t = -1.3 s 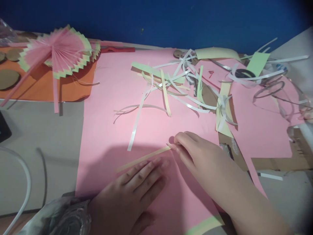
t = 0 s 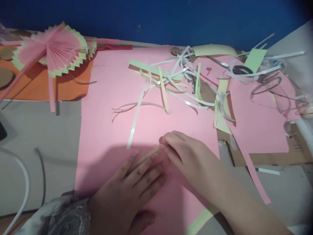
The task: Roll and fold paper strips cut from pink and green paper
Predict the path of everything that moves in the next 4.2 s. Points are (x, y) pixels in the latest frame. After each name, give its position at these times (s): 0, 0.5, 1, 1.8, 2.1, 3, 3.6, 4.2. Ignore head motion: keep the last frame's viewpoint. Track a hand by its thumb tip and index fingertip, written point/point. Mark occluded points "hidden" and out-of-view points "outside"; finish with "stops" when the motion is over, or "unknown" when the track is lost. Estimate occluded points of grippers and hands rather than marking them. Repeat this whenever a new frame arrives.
narrow yellow paper strip: (147, 155) (150, 154) (150, 154) (154, 150) (155, 148) stops
left hand: (160, 212)/(168, 176) (159, 212)/(169, 177) (158, 210)/(170, 179) (154, 210)/(161, 167) (158, 215)/(161, 164) stops
right hand: (168, 144)/(165, 152) (166, 144)/(166, 152) (167, 144)/(164, 151) (165, 143)/(168, 147) (165, 144)/(168, 147) (171, 136)/(177, 145) (167, 139)/(180, 139) (163, 139)/(174, 136)

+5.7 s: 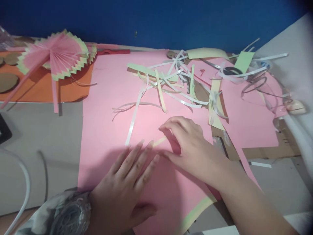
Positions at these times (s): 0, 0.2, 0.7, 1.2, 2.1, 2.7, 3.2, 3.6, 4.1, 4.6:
pink paper sheet with green and yellow border: (161, 187) (161, 189) (159, 196) (164, 188) (179, 160) (176, 170) stops
narrow yellow paper strip: (156, 143) (156, 147) (150, 162) (154, 151) (169, 118) (164, 119) stops
yellow paper strip with glossy white backing: (134, 117) (134, 117) (134, 117) (134, 117) (134, 117) (134, 117) (131, 122) (168, 139) (155, 127) (132, 84)
left hand: (157, 204)/(159, 157) (154, 193)/(155, 151) (144, 165)/(140, 170) (140, 161)/(133, 173) (136, 168)/(144, 179) (132, 145)/(121, 143) (124, 134)/(121, 149) (137, 165)/(133, 177) (127, 134)/(124, 147) (98, 121)/(92, 108)
right hand: (162, 147)/(163, 133) (161, 151)/(164, 144) (161, 153)/(160, 157) (170, 134)/(168, 142) (195, 112)/(200, 118) (180, 119)/(178, 122) (178, 121)/(177, 127) (177, 146)/(162, 139) (184, 112)/(186, 119) (187, 108)/(185, 117)

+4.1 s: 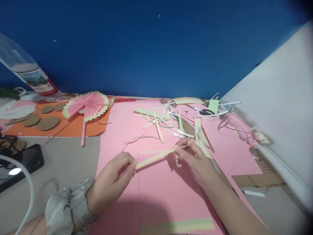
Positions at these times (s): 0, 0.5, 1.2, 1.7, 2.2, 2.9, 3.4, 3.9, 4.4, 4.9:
yellow paper strip with glossy white backing: (156, 157) (143, 133) stops
green paper strip with white backing: hidden hidden hidden hidden hidden (165, 117) (176, 111) (128, 162) (120, 170) (143, 163)
left hand: (136, 163)/(134, 174) (119, 152)/(117, 143) (142, 178)/(140, 151) (141, 176)/(138, 148) (141, 175)/(138, 148) (141, 173)/(139, 149) (140, 172)/(143, 157) (140, 166)/(144, 165) (143, 174)/(146, 172) (143, 190)/(142, 201)
right hand: (176, 145)/(178, 150) (178, 143)/(178, 149) (175, 140)/(169, 132) (177, 140)/(170, 131) (178, 138)/(169, 131) (208, 127)/(186, 121) (219, 132)/(185, 125) (172, 180)/(149, 185) (150, 193)/(149, 197) (161, 172)/(169, 183)

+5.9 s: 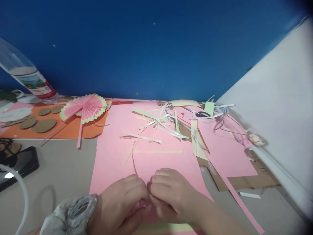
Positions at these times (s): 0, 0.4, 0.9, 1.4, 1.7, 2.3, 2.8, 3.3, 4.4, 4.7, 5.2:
green paper strip with white backing: (136, 172) (139, 174) (144, 181) (146, 190) (145, 188) (146, 186) (149, 183) (146, 179) stops
left hand: (143, 207)/(147, 210) (140, 205)/(145, 208) (141, 190)/(144, 199) (140, 190)/(142, 201) (138, 186)/(140, 200) (142, 185)/(144, 195) (139, 182)/(142, 192) stops
right hand: (157, 196)/(161, 206) (158, 197)/(159, 206) (149, 189)/(143, 182) (150, 187)/(154, 194) (147, 183)/(151, 190) (148, 185)/(147, 185) (152, 178)/(151, 188) (151, 178)/(148, 178) (151, 178)/(146, 181) stops

